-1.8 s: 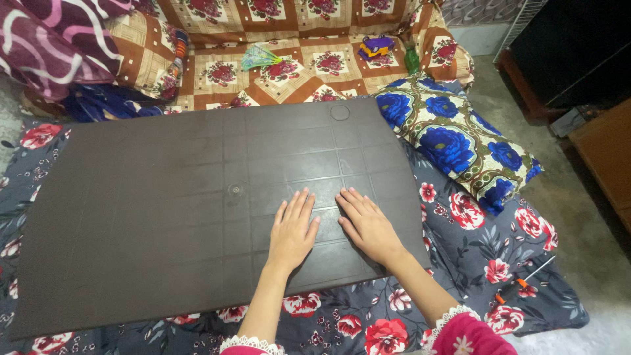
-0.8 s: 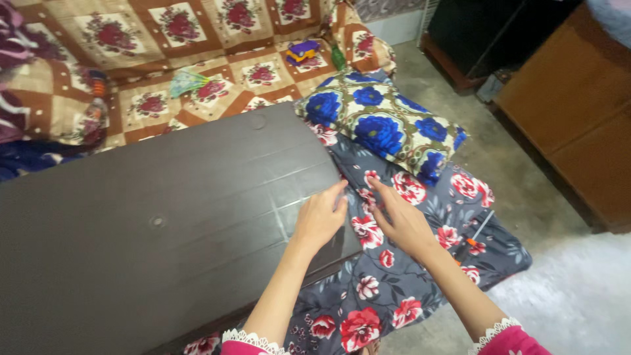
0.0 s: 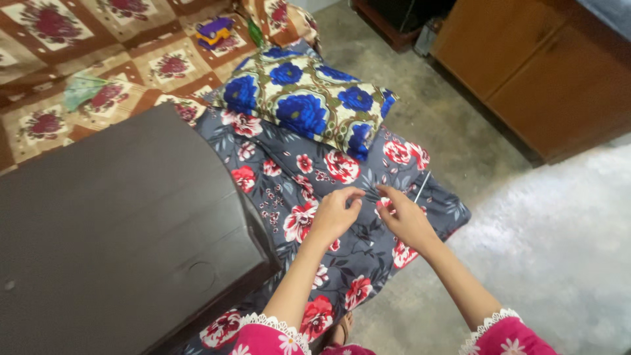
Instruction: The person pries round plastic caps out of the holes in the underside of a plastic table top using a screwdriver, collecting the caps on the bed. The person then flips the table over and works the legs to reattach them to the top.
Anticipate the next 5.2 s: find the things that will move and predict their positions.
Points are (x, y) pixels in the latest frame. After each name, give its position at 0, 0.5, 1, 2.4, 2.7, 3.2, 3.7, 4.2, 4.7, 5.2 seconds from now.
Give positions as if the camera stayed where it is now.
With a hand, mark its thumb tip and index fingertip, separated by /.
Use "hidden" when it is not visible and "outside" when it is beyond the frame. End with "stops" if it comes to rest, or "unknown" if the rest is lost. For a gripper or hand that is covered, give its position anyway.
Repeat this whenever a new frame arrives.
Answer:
screwdriver with orange and black handle: (413, 204) (413, 204) (413, 204) (411, 203) (415, 190) (393, 175) (347, 185) (292, 206) (250, 229) (221, 227)
left hand: (360, 201)/(362, 192) (392, 204)/(396, 203) (403, 195)/(408, 195) (403, 199)/(401, 204) (411, 187)/(408, 185) (388, 168)/(388, 169) (334, 160)/(339, 160) (276, 178)/(279, 178) (226, 208)/(231, 206) (184, 226)/(189, 217)
right hand: (378, 208)/(377, 187) (408, 211)/(406, 195) (413, 206)/(413, 195) (408, 209)/(416, 207) (414, 196)/(416, 194) (397, 183)/(392, 174) (359, 194)/(348, 186) (301, 213)/(294, 208) (229, 243)/(240, 228) (210, 232)/(206, 218)

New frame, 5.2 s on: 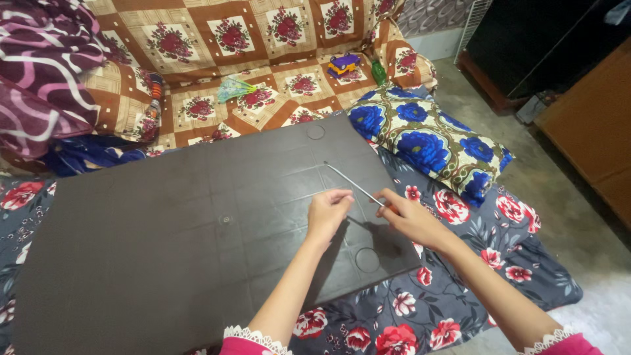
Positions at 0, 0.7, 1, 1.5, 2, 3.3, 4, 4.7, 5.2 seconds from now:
screwdriver with orange and black handle: (388, 209) (388, 164) (390, 157) (386, 136) (376, 131) (389, 140) (377, 136) (387, 161) (385, 158)
left hand: (350, 199)/(350, 194) (326, 173)/(328, 166) (328, 170)/(328, 159) (326, 161)/(317, 142) (332, 165)/(315, 140) (333, 166)/(308, 135) (332, 166)/(309, 137) (338, 148)/(315, 133) (332, 148)/(320, 136)
right hand: (383, 209)/(373, 198) (388, 168)/(371, 152) (393, 162)/(370, 145) (385, 147)/(363, 132) (371, 138)/(363, 130) (393, 146)/(368, 138) (370, 141)/(358, 128) (388, 161)/(371, 149) (386, 159)/(370, 145)

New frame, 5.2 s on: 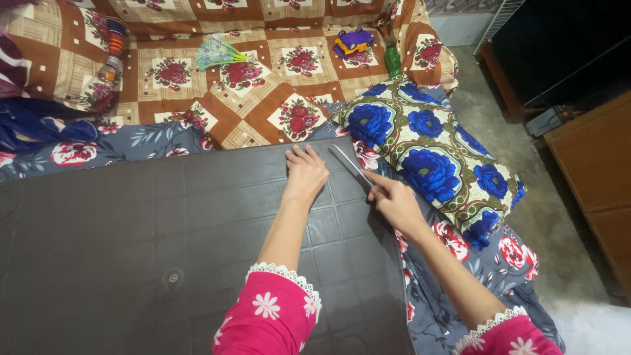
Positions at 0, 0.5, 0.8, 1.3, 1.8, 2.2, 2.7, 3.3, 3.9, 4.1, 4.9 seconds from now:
screwdriver with orange and black handle: (380, 192) (384, 189) (384, 180) (376, 196) (368, 207) (370, 209) (376, 225) (384, 265) (438, 317) (461, 324) (527, 339)
round dark plastic cap: (307, 158) (307, 158) (307, 158) (307, 158) (304, 161) (305, 163) (308, 178) (336, 238) (403, 291) (430, 295) (503, 308)
left hand: (319, 160)/(307, 144) (319, 170)/(305, 150) (311, 179)/(300, 156) (312, 177)/(300, 153) (311, 174)/(301, 157) (309, 165)/(303, 159) (307, 172)/(304, 165) (326, 220)/(332, 218) (383, 268)/(384, 260) (405, 270)/(408, 263) (476, 302)/(478, 283)
right hand: (381, 194)/(365, 171) (382, 197)/(364, 174) (384, 188)/(360, 169) (373, 202)/(355, 179) (366, 205)/(351, 191) (367, 205)/(355, 189) (354, 217)/(352, 212) (359, 246)/(356, 233) (414, 292)/(411, 278) (437, 297)/(432, 283) (506, 316)/(504, 305)

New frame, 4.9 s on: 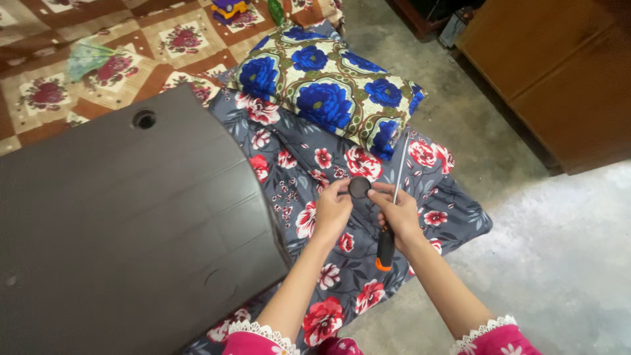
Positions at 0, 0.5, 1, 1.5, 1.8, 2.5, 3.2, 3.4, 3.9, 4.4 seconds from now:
screwdriver with orange and black handle: (393, 207) (406, 198) (402, 194) (405, 193) (407, 195) (421, 208) (390, 214) (380, 216) (347, 245) (339, 248)
round dark plastic cap: (359, 187) (378, 177) (383, 173) (385, 175) (385, 176) (391, 183) stops
left hand: (348, 194)/(349, 178) (368, 185)/(370, 169) (376, 174)/(375, 169) (380, 173)/(378, 172) (380, 176)/(377, 173) (391, 186)/(390, 177) (345, 204)/(348, 194) (323, 216)/(328, 201) (241, 252)/(248, 235) (241, 271)/(239, 245)
right hand: (371, 195)/(373, 188) (393, 192)/(390, 181) (396, 189)/(392, 177) (399, 189)/(395, 178) (400, 190)/(396, 180) (410, 195)/(404, 197) (382, 210)/(375, 201) (372, 213)/(366, 202) (341, 252)/(316, 235) (328, 256)/(305, 239)

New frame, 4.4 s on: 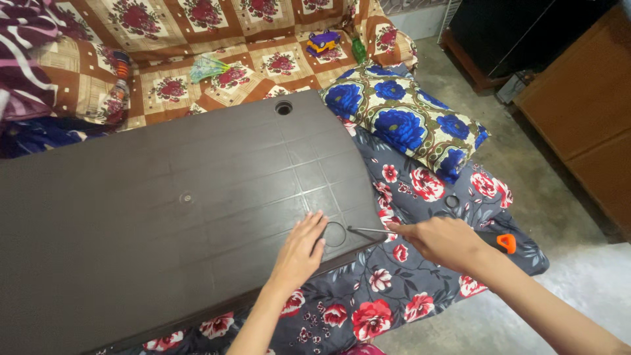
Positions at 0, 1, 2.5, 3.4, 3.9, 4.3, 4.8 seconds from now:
screwdriver with orange and black handle: (422, 236) (398, 229) (419, 233) (414, 253) (412, 239) (381, 233) (367, 235)
left hand: (323, 241)/(325, 217) (322, 246)/(325, 222) (335, 255)/(324, 219) (332, 251)/(320, 219) (333, 250)/(321, 222) (326, 249)/(323, 237) (324, 224)/(320, 220)
right hand: (411, 240)/(387, 223) (385, 238)/(374, 222) (419, 248)/(382, 228) (409, 259)/(385, 246) (403, 243)/(390, 229) (359, 231)/(355, 225) (343, 230)/(338, 221)

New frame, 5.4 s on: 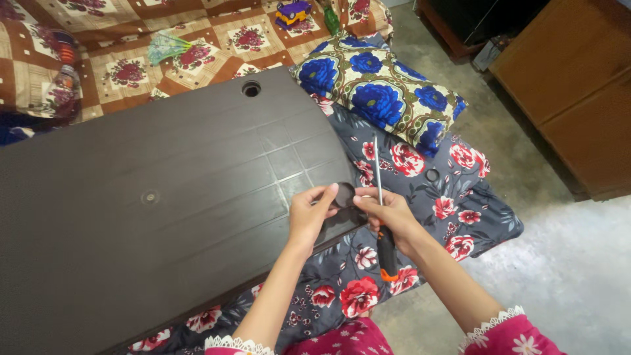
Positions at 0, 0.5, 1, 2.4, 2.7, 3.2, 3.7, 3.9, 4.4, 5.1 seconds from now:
screwdriver with orange and black handle: (382, 215) (432, 199) (466, 189) (451, 192) (446, 195) (448, 194) (457, 194) (463, 194) (478, 187) (434, 157)
round dark plastic cap: (343, 195) (394, 178) (429, 169) (422, 185) (417, 190) (419, 188) (424, 193) (424, 193) (424, 193) hidden
left hand: (335, 186)/(338, 189) (388, 169)/(386, 168) (421, 160)/(422, 161) (415, 181)/(418, 175) (412, 183)/(413, 178) (413, 181)/(413, 176) (420, 177)/(420, 171) (426, 174)/(425, 169) (443, 167)/(443, 158) (363, 164)/(363, 152)
right hand: (357, 201)/(355, 195) (411, 184)/(407, 179) (446, 173)/(443, 169) (443, 183)/(438, 180) (439, 186)/(434, 184) (443, 187)/(437, 182) (448, 184)/(443, 181) (452, 184)/(446, 181) (476, 169)/(454, 173) (427, 155)/(413, 149)

